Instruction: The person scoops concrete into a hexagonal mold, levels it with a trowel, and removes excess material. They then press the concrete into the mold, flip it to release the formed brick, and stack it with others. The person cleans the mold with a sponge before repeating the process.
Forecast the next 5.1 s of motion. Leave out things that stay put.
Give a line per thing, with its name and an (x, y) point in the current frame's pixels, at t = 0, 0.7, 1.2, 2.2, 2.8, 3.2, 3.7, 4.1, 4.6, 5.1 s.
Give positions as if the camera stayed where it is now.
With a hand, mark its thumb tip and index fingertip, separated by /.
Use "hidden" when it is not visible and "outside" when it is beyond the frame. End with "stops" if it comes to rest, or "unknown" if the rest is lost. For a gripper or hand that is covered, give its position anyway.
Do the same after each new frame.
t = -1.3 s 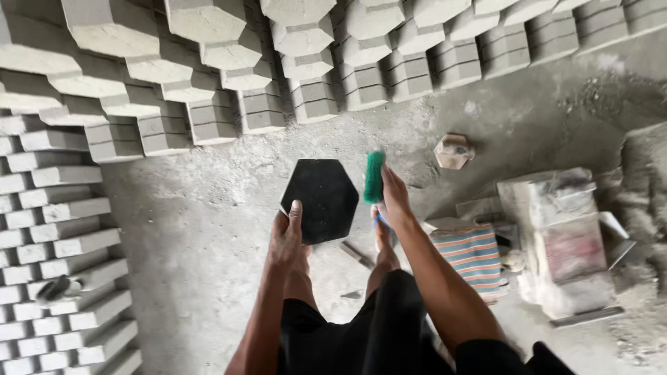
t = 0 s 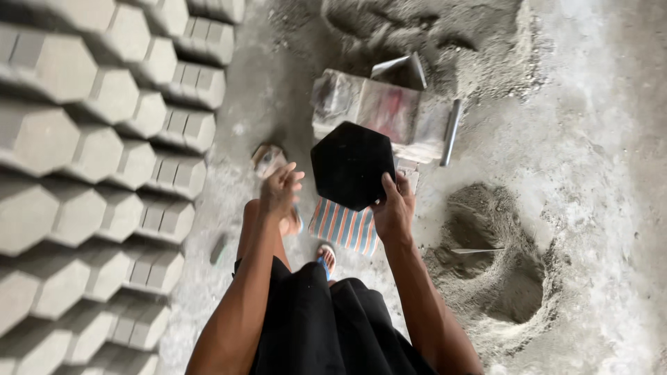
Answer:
black hexagonal plate: (352, 166) (374, 46) (402, 84) (387, 132) (381, 135) (386, 124) stops
metal hexagonal mold with handles: hidden hidden hidden (367, 182) (367, 182) (367, 182) (367, 182) (371, 174) (390, 133) (391, 110)
left hand: (294, 175)/(297, 170) (349, 24)/(349, 28) (383, 71)/(377, 71) (383, 130)/(373, 117) (373, 138)/(366, 124) (374, 130)/(365, 118) (337, 167)/(331, 170) (338, 162)/(333, 166) (351, 121)/(347, 120) (355, 97)/(352, 94)
right hand: (383, 178)/(387, 174) (397, 37)/(406, 29) (426, 80)/(431, 80) (407, 91)/(413, 86) (396, 146)/(401, 141) (396, 137)/(400, 132) (404, 181)/(407, 180) (410, 175)/(407, 180) (432, 136)/(426, 139) (432, 113)/(428, 120)

